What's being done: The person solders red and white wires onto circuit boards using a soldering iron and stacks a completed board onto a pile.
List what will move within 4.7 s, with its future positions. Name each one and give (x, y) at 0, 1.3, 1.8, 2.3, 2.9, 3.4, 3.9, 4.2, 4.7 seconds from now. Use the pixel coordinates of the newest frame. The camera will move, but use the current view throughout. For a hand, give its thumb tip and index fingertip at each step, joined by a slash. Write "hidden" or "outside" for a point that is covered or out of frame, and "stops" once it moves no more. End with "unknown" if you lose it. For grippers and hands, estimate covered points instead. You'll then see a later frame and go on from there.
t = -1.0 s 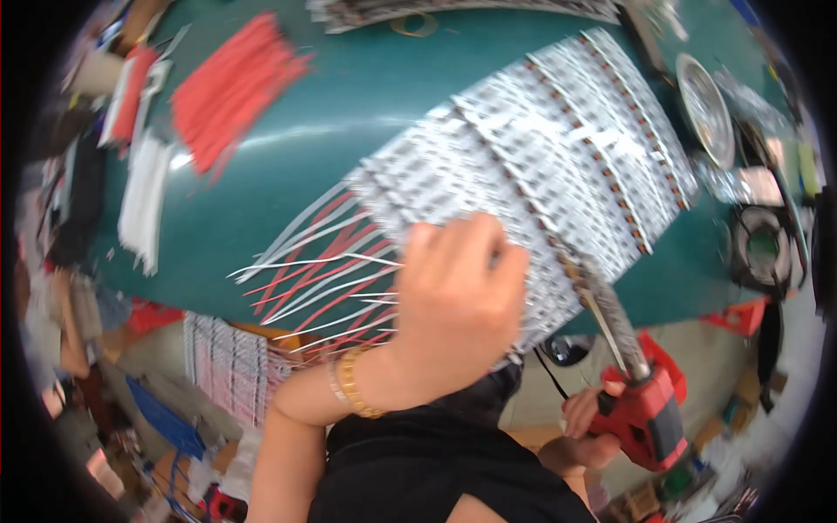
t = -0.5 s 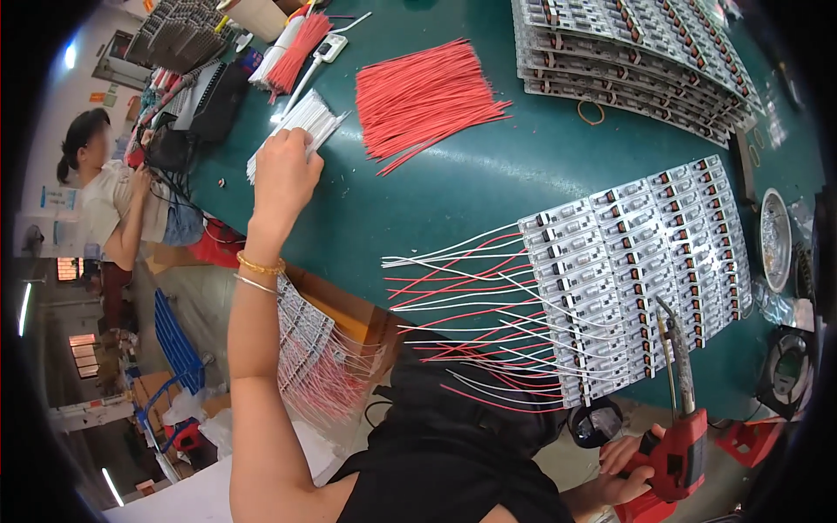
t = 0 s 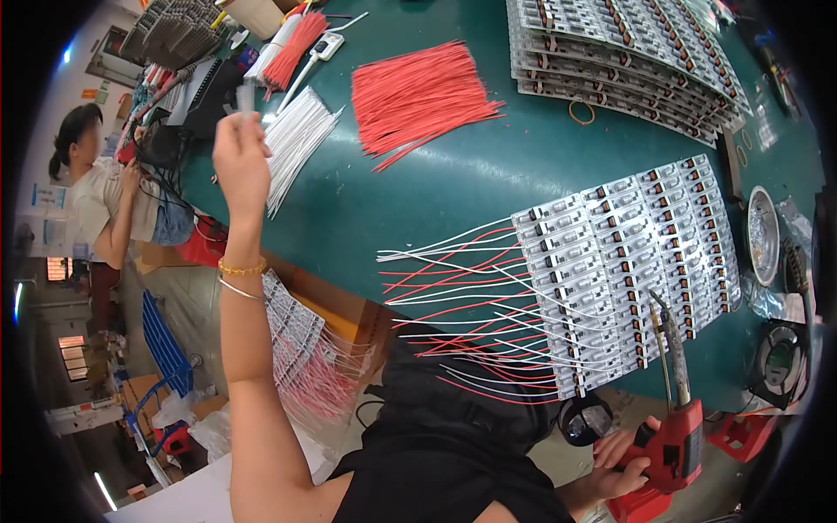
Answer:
red soldering gun: (680, 416) (631, 446) (631, 463) (639, 450) (627, 443) (652, 424) (640, 419) (647, 432) (660, 415)
small bunch of white wires: (246, 107) (576, 307) (581, 309) (577, 298) (577, 295) (584, 288) (577, 272) (580, 274) (574, 269)
left hand: (250, 118)/(260, 119) (584, 307)/(584, 299) (587, 307)/(588, 299) (584, 297)/(585, 291) (580, 293)/(583, 289) (585, 285)/(586, 276) (580, 274)/(578, 263) (580, 278)/(580, 264) (578, 266)/(577, 254)
right hand: (646, 466)/(656, 414) (614, 488)/(589, 483) (577, 494)/(587, 472) (590, 473)/(583, 468) (576, 482)/(584, 478) (609, 482)/(621, 418) (588, 458)/(589, 459) (584, 463)/(590, 455) (622, 471)/(635, 406)

